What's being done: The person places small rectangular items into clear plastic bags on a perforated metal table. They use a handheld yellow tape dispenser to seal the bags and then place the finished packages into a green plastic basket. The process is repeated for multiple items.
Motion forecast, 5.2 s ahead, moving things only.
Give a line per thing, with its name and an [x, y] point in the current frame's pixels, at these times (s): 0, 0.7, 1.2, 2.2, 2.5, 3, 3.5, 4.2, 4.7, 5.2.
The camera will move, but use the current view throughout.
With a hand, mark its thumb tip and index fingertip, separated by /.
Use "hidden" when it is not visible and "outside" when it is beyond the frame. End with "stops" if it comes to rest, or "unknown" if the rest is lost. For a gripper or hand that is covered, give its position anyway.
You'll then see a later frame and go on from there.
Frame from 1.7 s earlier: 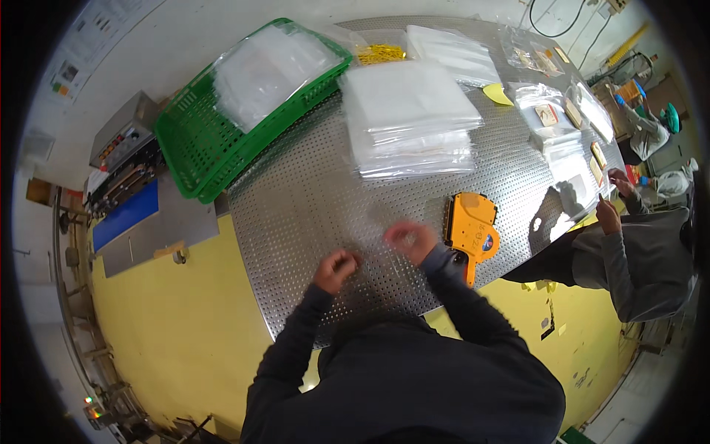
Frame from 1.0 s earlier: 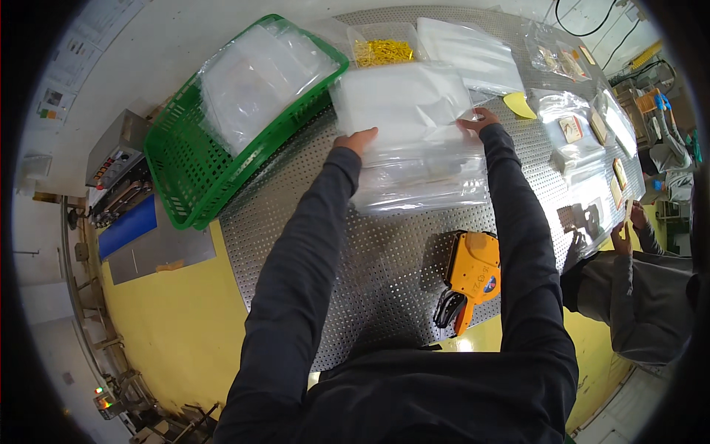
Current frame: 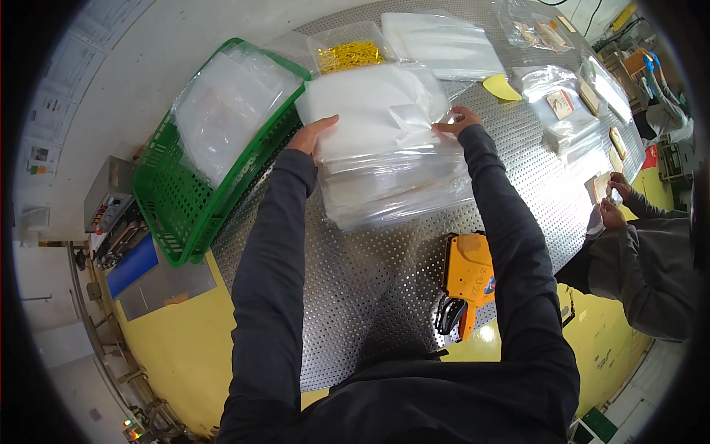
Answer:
stack of clear plastic bags with label cards: [375, 109] [398, 130] [326, 286] [297, 326] [311, 316] [300, 328] [264, 334] [127, 224] [193, 185] [175, 192]
left hand: [333, 112]/[339, 119] [378, 140]/[377, 141] [299, 329]/[290, 312] [215, 321]/[212, 304] [274, 327]/[281, 314] [292, 344]/[276, 337] [272, 353]/[270, 331] [136, 268]/[144, 241] [180, 206]/[179, 204] [200, 220]/[185, 203]
right hand: [431, 129]/[450, 111] [454, 113]/[464, 115] [447, 281]/[453, 256] [336, 326]/[347, 309] [345, 323]/[359, 299] [345, 332]/[354, 318] [293, 358]/[292, 342] [130, 214]/[135, 197] [213, 168]/[221, 149] [205, 229]/[198, 211]

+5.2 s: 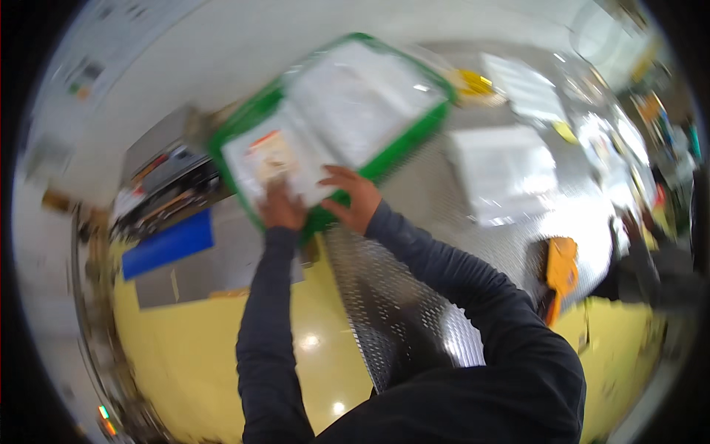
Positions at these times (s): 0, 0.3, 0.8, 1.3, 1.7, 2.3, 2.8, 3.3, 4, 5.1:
stack of clear plastic bags with label cards: [504, 166] [504, 166] [496, 172] [489, 175] [490, 174] [488, 177] [496, 180] [501, 178] [442, 290] [424, 307]
left hand: [302, 199]/[286, 177] [379, 268]/[369, 249] [466, 213]/[448, 190] [464, 219]/[451, 197] [465, 219]/[451, 196] [464, 215]/[447, 197] [463, 214]/[446, 197] [469, 214]/[452, 198] [435, 325]/[417, 318] [398, 331]/[386, 315]
right hand: [332, 203]/[329, 181] [518, 183]/[524, 175] [516, 139]/[522, 124] [495, 147]/[482, 130] [494, 149]/[486, 132] [495, 148]/[497, 132] [501, 150]/[508, 130] [526, 160]/[517, 142] [437, 339]/[437, 320] [451, 304]/[456, 278]

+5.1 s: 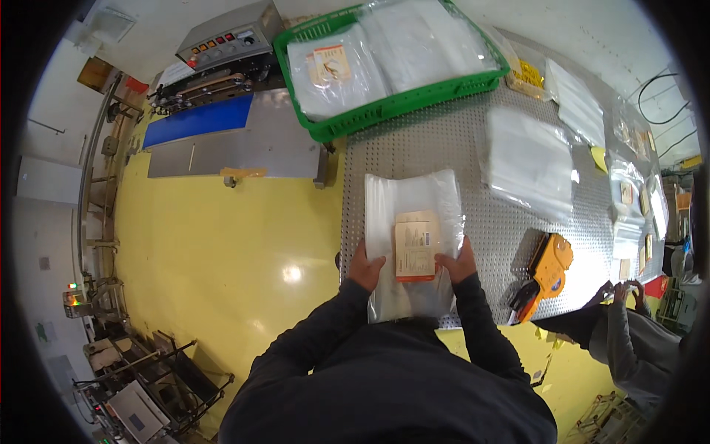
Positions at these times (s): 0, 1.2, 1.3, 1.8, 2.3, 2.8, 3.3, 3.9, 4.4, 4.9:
stack of clear plastic bags with label cards: [414, 242] [333, 70] stops
thin stack of clear plastic bags: [426, 42] [426, 42] [426, 42] [426, 42] [426, 42] [416, 44] [478, 67] [454, 255] stops
single clear bag with label card: hidden hidden hidden hidden hidden hidden hidden [431, 165] [424, 164] [422, 178]
left hand: [382, 256]/[376, 238] [312, 60]/[307, 46] [319, 69]/[319, 56] [393, 195]/[394, 172] [397, 197]/[394, 174] [398, 199]/[394, 176] [398, 195]/[394, 173] [388, 204]/[377, 178] [373, 196]/[363, 191] [412, 228]/[407, 204]
right hand: [439, 254]/[453, 232] [450, 268]/[460, 263] [448, 265]/[457, 260] [459, 219]/[460, 219] [453, 50]/[470, 45] [443, 46]/[458, 39] [507, 107]/[505, 82] [480, 279]/[487, 269] [474, 277]/[490, 268] [471, 273]/[478, 269]

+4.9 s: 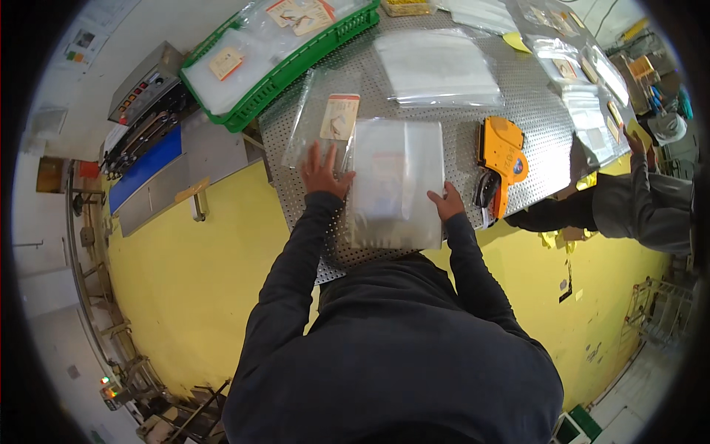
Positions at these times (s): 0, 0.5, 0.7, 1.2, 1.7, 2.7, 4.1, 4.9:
thin stack of clear plastic bags: [396, 183] [395, 190] [393, 188] [395, 187] [401, 189] [525, 160] [430, 154] [369, 177]
single clear bag with label card: [328, 120] [342, 150] [342, 150] [345, 156] [345, 156] [345, 156] [314, 170] [316, 171]
left hand: [347, 171]/[331, 150] [325, 190]/[312, 178] [313, 184]/[303, 174] [398, 223]/[396, 211] [390, 224]/[382, 195] [336, 196]/[304, 181] [302, 191]/[298, 190] [345, 199]/[336, 185]
right hand: [428, 193]/[435, 187] [425, 202]/[431, 192] [423, 201]/[431, 189] [426, 203]/[432, 193] [427, 201]/[433, 195] [541, 167]/[549, 140] [435, 151]/[442, 124] [412, 182]/[422, 172]

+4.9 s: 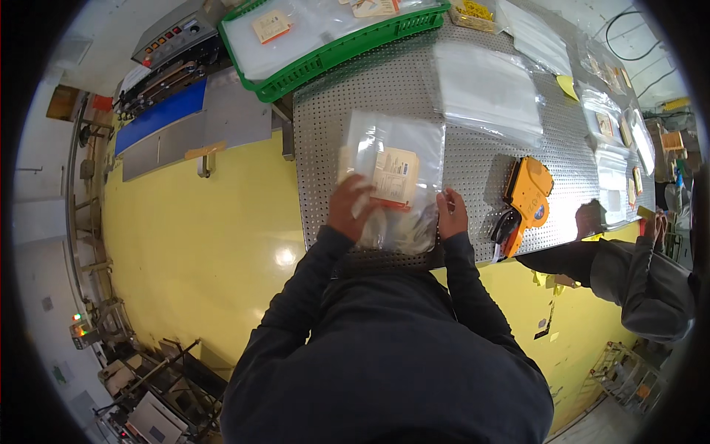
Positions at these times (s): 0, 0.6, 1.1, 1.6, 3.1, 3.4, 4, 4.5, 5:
thin stack of clear plastic bags: [394, 182] [384, 183] [398, 186] [397, 185] [384, 170] [387, 165] [399, 201] [419, 186] [546, 134]
single clear bag with label card: [344, 166] [316, 168] [371, 188] hidden hidden hidden hidden hidden hidden
left hand: [367, 203]/[361, 186] [299, 174]/[300, 174] [361, 187]/[356, 172] [345, 174]/[337, 152] [333, 171]/[326, 163] [338, 163]/[331, 143] [361, 192]/[356, 178] [384, 195]/[374, 184] [404, 168]/[399, 146]
right hand: [435, 198]/[446, 190] [419, 190]/[430, 188] [437, 190]/[447, 185] [411, 192]/[434, 188] [402, 168]/[413, 152] [423, 178]/[438, 154] [408, 201]/[415, 193] [438, 221]/[440, 211] [571, 152]/[572, 146]

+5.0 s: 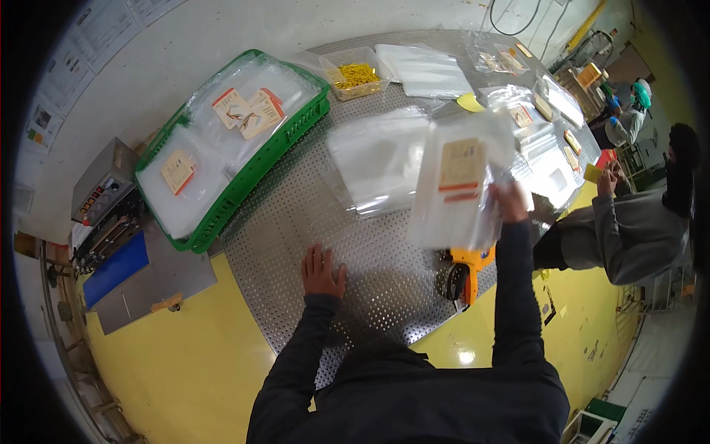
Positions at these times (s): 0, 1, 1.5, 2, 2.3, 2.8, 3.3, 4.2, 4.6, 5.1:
thin stack of clear plastic bags: [461, 178] [436, 81] stops
single clear bag with label card: [231, 108] [231, 108] [227, 108] [455, 58] [487, 120] [461, 115] stops
right hand: [492, 182]/[492, 172] [315, 98]/[317, 96] [235, 120]/[239, 107] [453, 69]/[453, 70] [488, 119]/[485, 121] [399, 73]/[404, 68] [245, 125]/[221, 100] [256, 156]/[245, 148] [252, 172]/[231, 147] [252, 155]/[239, 151]

